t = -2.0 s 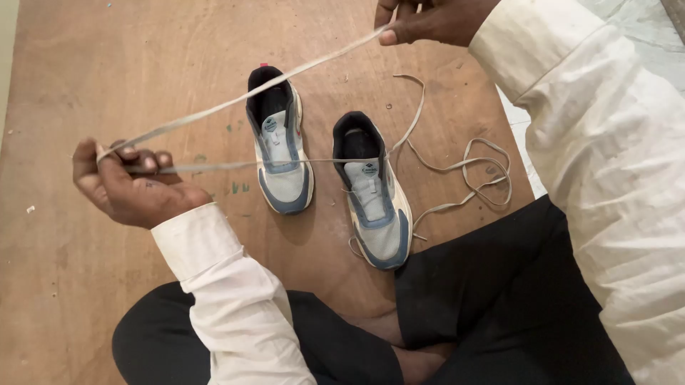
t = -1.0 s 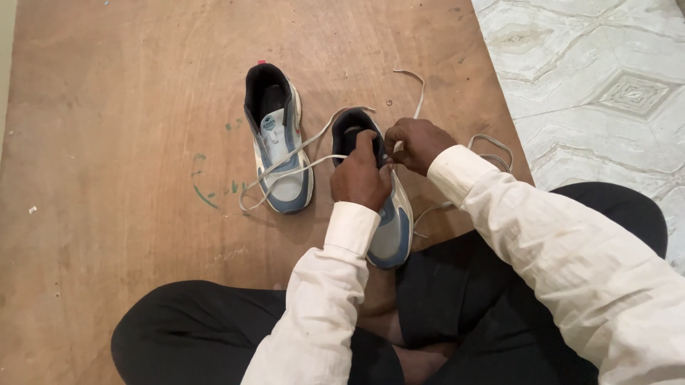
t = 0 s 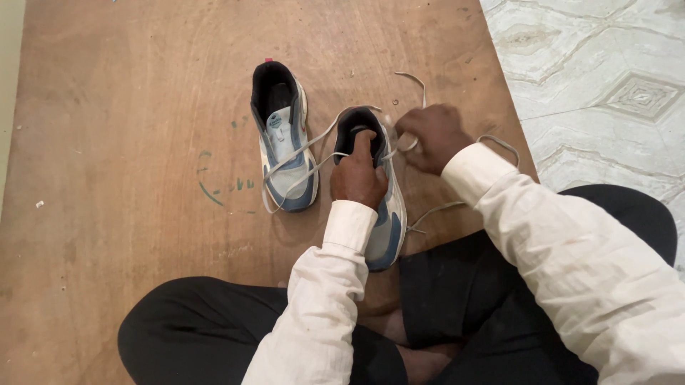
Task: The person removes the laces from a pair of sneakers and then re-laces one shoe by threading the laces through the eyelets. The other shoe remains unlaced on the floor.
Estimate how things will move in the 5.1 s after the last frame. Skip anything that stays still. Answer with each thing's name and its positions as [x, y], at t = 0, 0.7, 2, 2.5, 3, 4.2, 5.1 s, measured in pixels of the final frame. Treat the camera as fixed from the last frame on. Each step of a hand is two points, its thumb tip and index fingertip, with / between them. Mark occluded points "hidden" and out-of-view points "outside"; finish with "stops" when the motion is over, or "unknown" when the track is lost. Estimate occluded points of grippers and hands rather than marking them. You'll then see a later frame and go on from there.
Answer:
grey flat shoelace: [294, 176] [310, 170] [411, 148] [449, 125] [426, 146] [454, 130] [447, 145]
left hand: [380, 170]/[371, 136] [377, 169]/[366, 133] [371, 170]/[358, 131] [368, 172]/[358, 133] [372, 173]/[356, 133] [369, 173]/[355, 136] [384, 189]/[368, 184]
right hand: [407, 156]/[400, 136] [383, 162]/[390, 158] [402, 147]/[400, 132] [458, 101]/[465, 86] [410, 128]/[413, 127] [464, 93]/[468, 91] [400, 211]/[405, 198]

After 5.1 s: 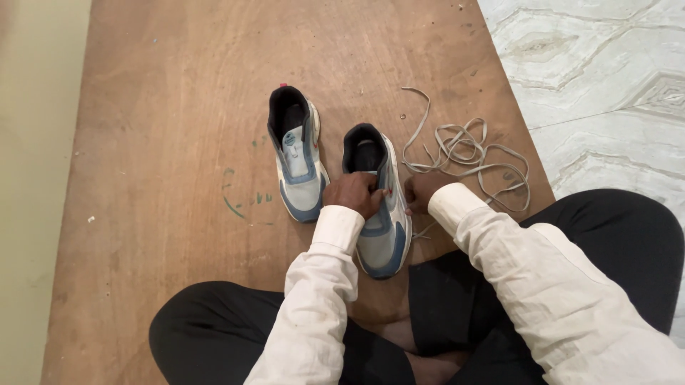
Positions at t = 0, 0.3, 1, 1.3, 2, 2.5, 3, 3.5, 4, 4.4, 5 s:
blue and grey sneaker: [376, 201] [374, 186] [352, 118] [345, 131] [336, 134] [336, 134] [336, 134] [338, 136] [364, 150] [363, 152] [368, 153]
blue and grey sneaker with red heel tab: [298, 154] [298, 154] [298, 154] [298, 154] [293, 141] [288, 146] [287, 147] [289, 148] [313, 157] stops
grey flat shoelace: [455, 148] [454, 144] [453, 144] [453, 143] [445, 134] [440, 143] [442, 145] [442, 145] [442, 145] [447, 146] [437, 142]
grey flat shoelace: [478, 171] [478, 171] [478, 167] [477, 164] [488, 157] [487, 162] stops
left hand: [389, 193]/[374, 189] [379, 175]/[370, 173] [356, 108]/[346, 106] [345, 122]/[337, 121] [309, 139]/[293, 103] [321, 146]/[306, 101] [318, 150]/[300, 95] [330, 141]/[315, 121] [336, 145]/[338, 140] [336, 150]/[338, 144] [367, 141]/[359, 116]
right hand: [410, 214]/[415, 202] [417, 215]/[419, 202] [413, 215]/[409, 197] [395, 214]/[397, 198] [430, 157]/[433, 149] [442, 179]/[439, 168] [427, 186]/[429, 179] [417, 195]/[426, 185] [415, 193]/[424, 185] [419, 174]/[425, 164] [418, 142]/[427, 138]

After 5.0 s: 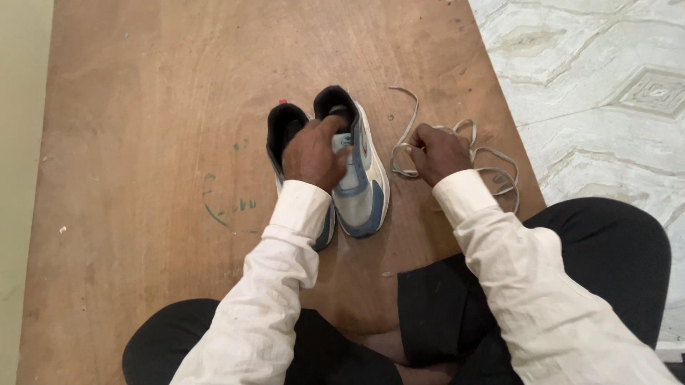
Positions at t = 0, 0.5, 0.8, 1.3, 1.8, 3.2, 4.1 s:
blue and grey sneaker: [353, 164] [341, 170] stops
grey flat shoelace: [426, 148] [420, 116] [387, 102] [222, 134] [348, 145] [312, 144] [239, 211]
left hand: [351, 150]/[342, 125] [361, 144]/[364, 160] [283, 133]/[288, 146] outside [353, 153]/[346, 148] [282, 156]/[279, 156] [254, 168]/[260, 165]
right hand: [407, 148]/[416, 144] [419, 105]/[424, 99] [405, 98]/[405, 91] [418, 100]/[413, 99] [361, 145]/[360, 136] [377, 131]/[375, 126] [250, 161]/[255, 158]

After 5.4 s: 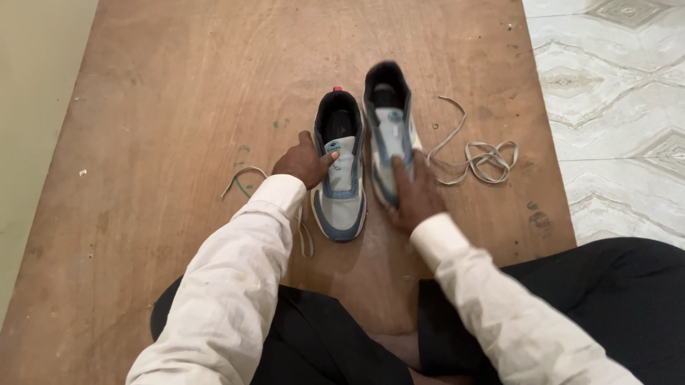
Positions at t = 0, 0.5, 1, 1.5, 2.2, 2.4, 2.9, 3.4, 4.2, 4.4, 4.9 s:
blue and grey sneaker: [392, 135] [398, 97] stops
blue and grey sneaker with red heel tab: [338, 167] [355, 173] [396, 198] [395, 200] stops
grey flat shoelace: [273, 187] [278, 176] [280, 180] [285, 178] [288, 178] [288, 179] [291, 178] [292, 178] [370, 184] [402, 180] [377, 183]
left hand: [336, 153]/[307, 143] [344, 165]/[319, 138] [350, 153]/[347, 165] [363, 191]/[363, 192] [366, 187]/[365, 188] [367, 187]/[368, 187] [374, 187]/[377, 162] [376, 195]/[373, 182] [369, 186]/[368, 189] [367, 187]/[367, 191] [365, 190]/[370, 188]
right hand: [390, 207]/[394, 154] [365, 198]/[372, 173] [412, 226]/[414, 216] [395, 198]/[395, 191] [394, 197]/[389, 189] [394, 197]/[389, 189] [392, 198]/[390, 187] [385, 188]/[381, 183] [472, 158]/[473, 157] [525, 155]/[530, 150] [386, 189]/[384, 184]

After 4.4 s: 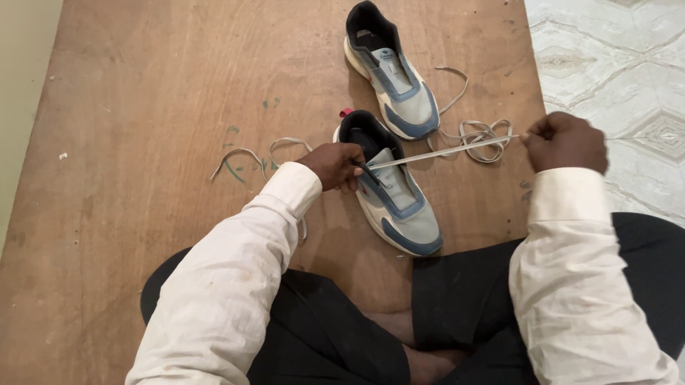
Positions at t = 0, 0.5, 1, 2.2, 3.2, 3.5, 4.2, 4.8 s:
grey flat shoelace: [396, 161] [370, 165] [428, 154] [451, 157] [453, 168] [363, 167] [345, 160] [330, 139]
left hand: [359, 169]/[359, 173] [358, 172]/[363, 170] [355, 174]/[358, 173] [359, 154]/[361, 159] [343, 181]/[357, 163] [296, 149]/[304, 147] [254, 85]/[250, 76] outside/[132, 4]
right hand: [523, 135]/[528, 129] [379, 171]/[377, 166] [498, 128]/[509, 114] [375, 171]/[372, 162] [376, 171]/[372, 160] [383, 166]/[384, 162] [382, 173]/[386, 169] [373, 190]/[389, 176]

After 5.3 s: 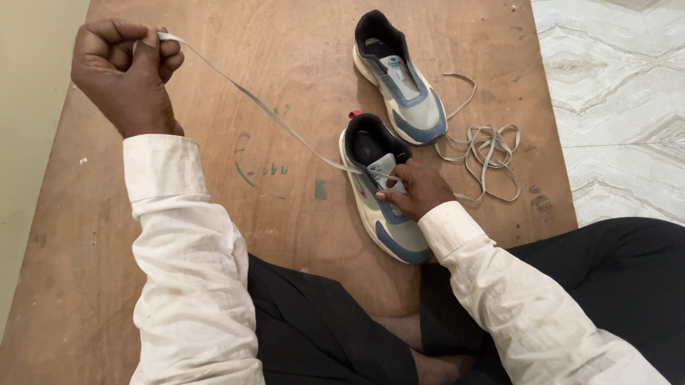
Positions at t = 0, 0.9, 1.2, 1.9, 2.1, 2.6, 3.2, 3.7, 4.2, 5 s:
grey flat shoelace: [342, 167] [390, 174] [411, 169] [426, 164] [430, 164] [425, 166] [424, 154] [398, 142] [426, 166] [425, 165]
left hand: [147, 27]/[137, 27] [366, 178]/[370, 169] [369, 177]/[367, 173] [387, 164]/[383, 165] [396, 166]/[389, 167] [395, 166]/[390, 163] [418, 151]/[422, 134] [331, 123]/[333, 122] [415, 174]/[413, 163] [427, 166]/[435, 145]
right hand: [380, 198]/[393, 184] [410, 176]/[418, 175] [453, 157]/[460, 159] [469, 167]/[474, 164] [465, 166]/[472, 164] [455, 166]/[459, 166] [448, 163]/[454, 163] [463, 160]/[465, 161] [442, 167]/[443, 167] [441, 169]/[442, 165]

